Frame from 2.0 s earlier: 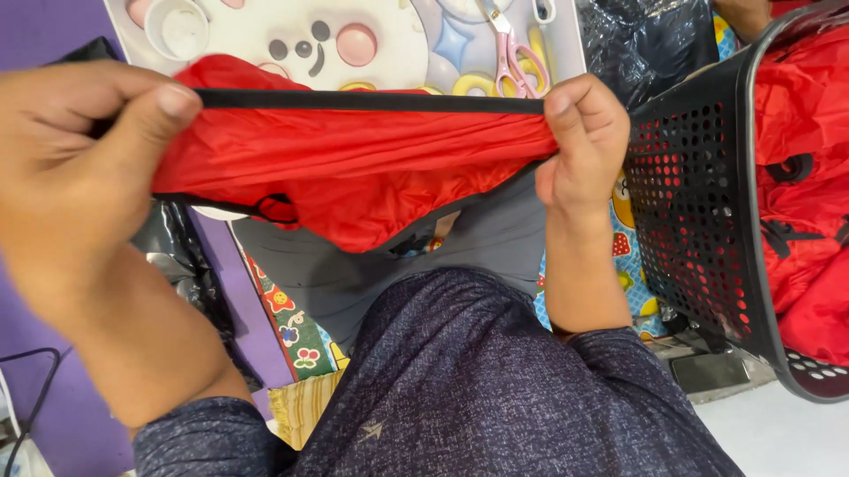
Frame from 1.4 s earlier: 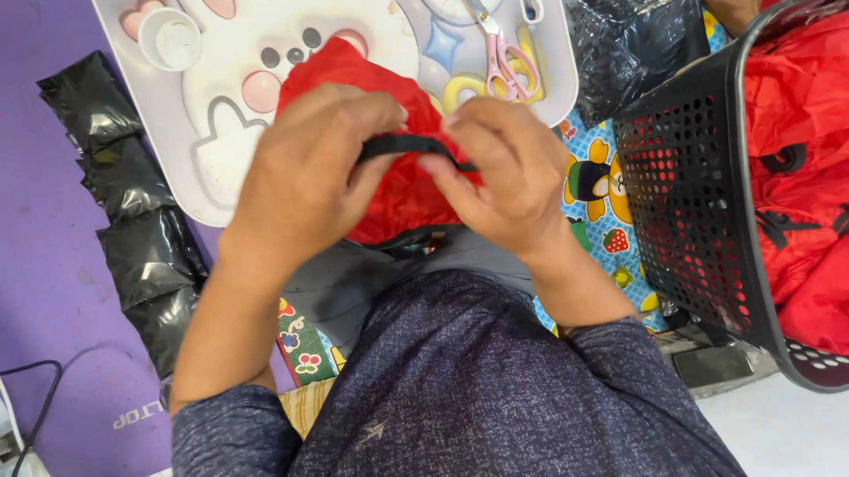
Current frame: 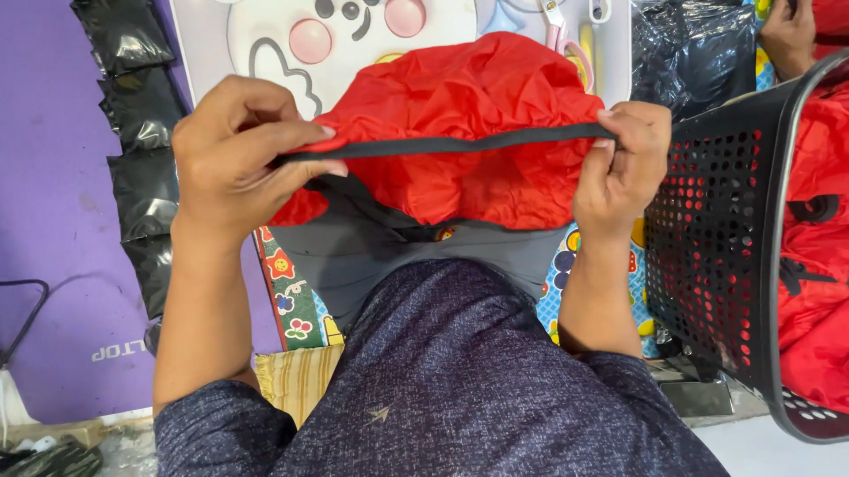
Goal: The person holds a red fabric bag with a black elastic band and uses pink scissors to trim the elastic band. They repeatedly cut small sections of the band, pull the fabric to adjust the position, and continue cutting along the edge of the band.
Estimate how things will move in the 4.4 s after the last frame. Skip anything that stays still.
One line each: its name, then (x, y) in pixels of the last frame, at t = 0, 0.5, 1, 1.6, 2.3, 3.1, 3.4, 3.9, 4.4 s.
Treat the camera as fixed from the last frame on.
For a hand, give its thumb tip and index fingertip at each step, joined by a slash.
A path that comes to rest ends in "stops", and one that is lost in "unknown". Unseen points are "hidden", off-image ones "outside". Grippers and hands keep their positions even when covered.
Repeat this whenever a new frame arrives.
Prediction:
red fabric bag with black elastic band: (444, 126) (447, 158) (445, 174) (411, 153) (432, 150) (408, 140) (406, 132) (403, 131) (407, 136)
pink-handled scissors: (554, 20) (554, 20) (554, 20) (554, 20) (587, 13) (590, 41) (520, 130) (489, 138) (532, 128)
left hand: (347, 164)/(320, 129) (295, 127)/(283, 115) (254, 109)/(277, 116) (335, 116)/(345, 111) (379, 95)/(383, 87) (419, 85)/(421, 82) (412, 81)/(418, 82) (412, 90)/(416, 99) (404, 87)/(410, 89)
right hand: (601, 144)/(602, 115) (609, 153)/(592, 151) (643, 121)/(629, 136) (532, 130)/(532, 121) (574, 61)/(585, 39) (551, 123)/(567, 92) (491, 225)/(526, 164) (503, 204)/(521, 170) (505, 205)/(527, 178)

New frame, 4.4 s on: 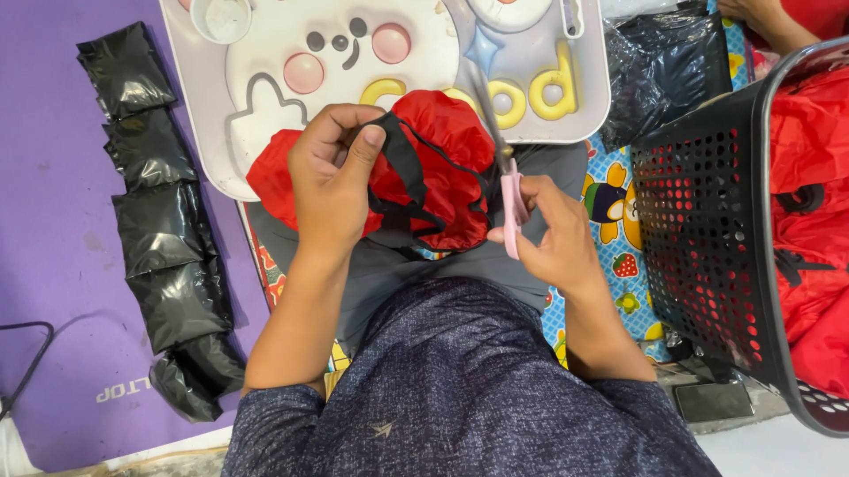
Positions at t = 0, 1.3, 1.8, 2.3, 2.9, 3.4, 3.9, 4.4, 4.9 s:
red fabric bag with black elastic band: (387, 168) (398, 172) (396, 178) (380, 164) (363, 143) (350, 137) (366, 109) (367, 114) (370, 115)
pink-handled scissors: (504, 152) (506, 162) (508, 164) (515, 141) (493, 109) (511, 136) (443, 149) (479, 155) (465, 178)
left hand: (381, 123)/(387, 125) (394, 132)/(398, 128) (371, 140)/(384, 137) (390, 168)/(394, 157) (381, 144)/(395, 173) (415, 201)/(403, 191) (399, 144)/(364, 118) (381, 156)/(350, 107) (386, 164)/(351, 107)
right hand: (486, 225)/(505, 198) (510, 222)/(523, 199) (526, 223)/(533, 198) (494, 215)/(514, 190) (438, 142)/(483, 130) (433, 142)/(462, 141) (399, 179)/(429, 164) (459, 215)/(489, 185) (477, 211)/(499, 203)

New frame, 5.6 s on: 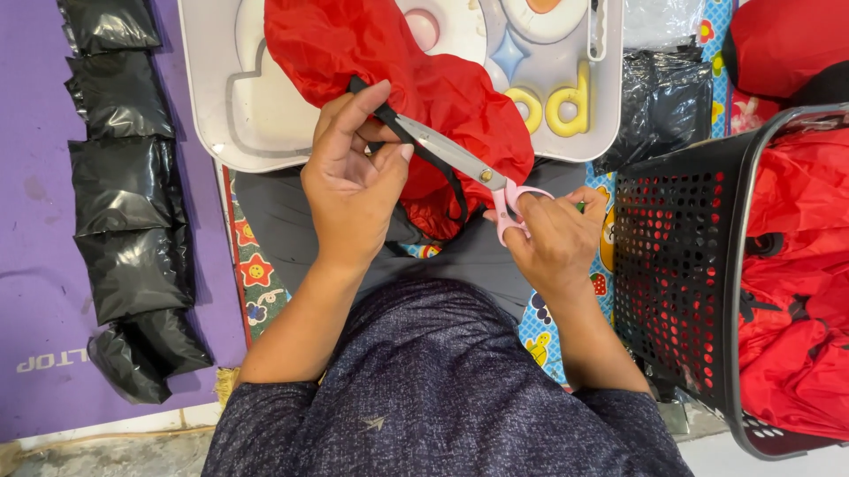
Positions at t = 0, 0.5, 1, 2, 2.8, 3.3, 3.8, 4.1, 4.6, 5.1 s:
red fabric bag with black elastic band: (403, 99) (398, 98) (395, 98) (379, 111) (401, 149) (412, 148) (409, 149) (410, 149) (409, 149) (402, 149)
pink-handled scissors: (483, 174) (481, 174) (531, 135) (478, 93) (507, 130) (494, 169) (498, 171) (498, 172) (526, 162) (508, 169)
left hand: (410, 154)/(388, 91) (411, 153)/(373, 81) (404, 141)/(380, 81) (401, 127)/(406, 115) (391, 144)/(397, 124) (405, 151)/(404, 140) (403, 158)/(406, 145) (400, 158)/(408, 141) (397, 159)/(407, 143) (402, 163)/(405, 150)
right hand: (497, 202)/(515, 201) (488, 212)/(508, 206) (479, 197)/(513, 178) (441, 161)/(470, 145) (477, 196)/(513, 171) (497, 224)/(518, 193) (511, 232)/(534, 204) (512, 227)/(537, 201) (526, 222)/(548, 192) (526, 206)/(554, 187)

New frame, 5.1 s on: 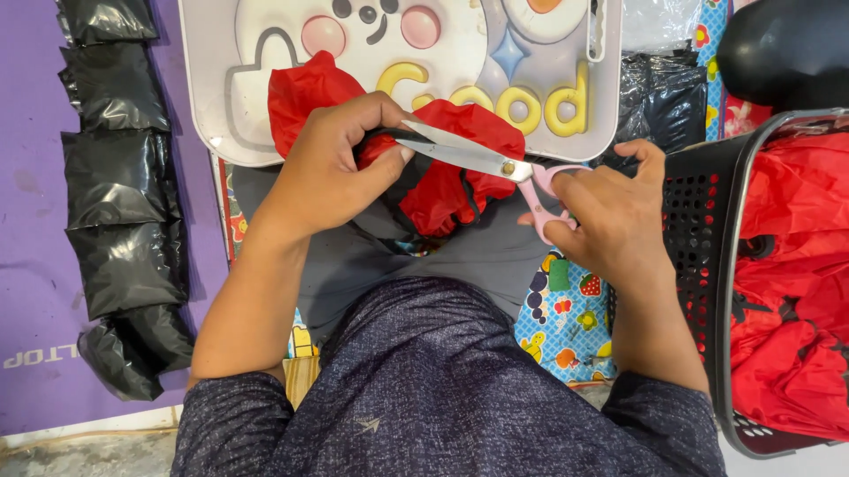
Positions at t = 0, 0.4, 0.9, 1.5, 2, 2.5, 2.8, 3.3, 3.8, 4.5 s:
pink-handled scissors: (504, 167) (506, 165) (506, 163) (503, 167) (494, 166) (531, 150) (498, 178) (505, 179) (532, 142) (492, 169)
left hand: (400, 157)/(404, 144) (401, 162)/(407, 151) (397, 162)/(402, 150) (401, 163)/(406, 151) (398, 164)/(411, 148) (392, 160)/(410, 156) (392, 159)/(405, 151) (395, 161)/(405, 152) (387, 144)/(403, 127) (389, 144)/(378, 94)
right hand: (522, 204)/(550, 186) (533, 196)/(561, 187) (537, 195)/(558, 193) (520, 212)/(546, 192) (510, 203)/(539, 187) (526, 206)/(553, 186) (507, 231)/(530, 202) (520, 233)/(545, 208) (516, 226)/(544, 187) (500, 232)/(528, 198)

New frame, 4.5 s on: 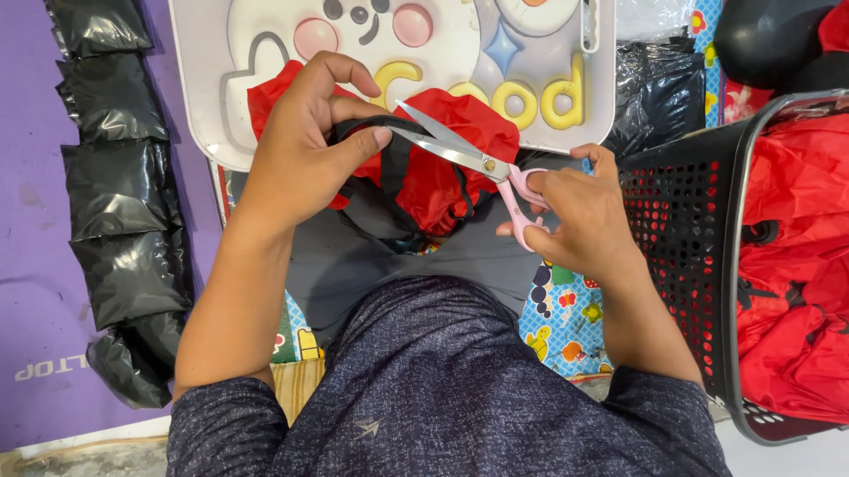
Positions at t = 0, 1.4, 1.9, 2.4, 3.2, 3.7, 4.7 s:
red fabric bag with black elastic band: (395, 148) (394, 151) (392, 151) (396, 145) (401, 131) (402, 132) (392, 140)
pink-handled scissors: (487, 164) (483, 165) (487, 158) (481, 188) (468, 190) (468, 190) (487, 202)
left hand: (380, 143)/(367, 93) (384, 153)/(372, 100) (380, 155)/(373, 95) (377, 142)/(376, 111) (395, 136)/(391, 124) (397, 140)/(393, 130) (398, 153)/(386, 138)
right hand: (497, 227)/(524, 192) (502, 204)/(522, 176) (505, 200)/(530, 192) (460, 257)/(496, 220) (477, 249)/(495, 238) (471, 247)/(491, 236) (470, 259)/(497, 243)

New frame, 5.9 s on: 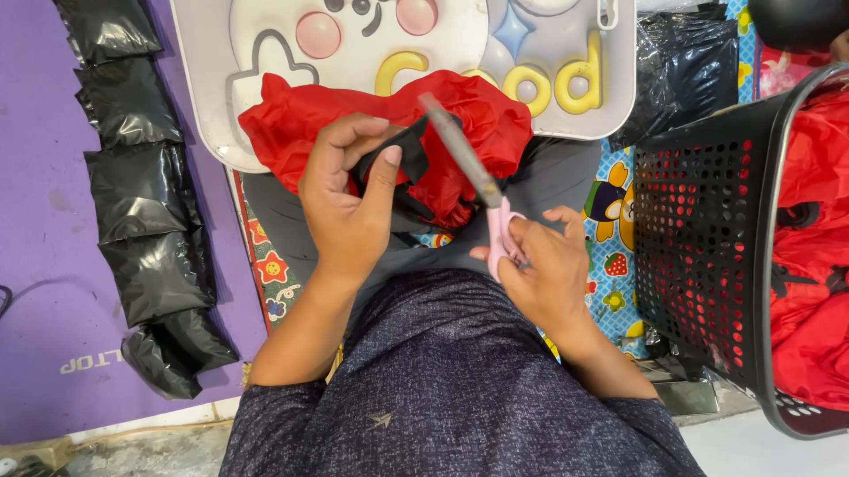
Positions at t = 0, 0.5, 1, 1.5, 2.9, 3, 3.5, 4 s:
red fabric bag with black elastic band: (394, 133) (404, 144) (396, 161) (387, 155) (388, 147) stops
pink-handled scissors: (488, 192) (488, 54) (483, 52) (456, 59) (488, 187) (487, 189) (473, 189) (486, 178)
left hand: (395, 148)/(384, 127) (406, 154)/(413, 145) (388, 151)/(395, 155) (417, 170)/(409, 157) (379, 145)/(386, 130) (378, 146)/(386, 131) (375, 135)/(387, 125) (373, 134)/(384, 124)
right hand: (486, 243)/(504, 235) (452, 160)/(480, 128) (448, 162)/(474, 133) (427, 168)/(454, 141) (489, 226)/(514, 219) (488, 228)/(512, 221) (496, 235)/(495, 223) (469, 224)/(495, 217)

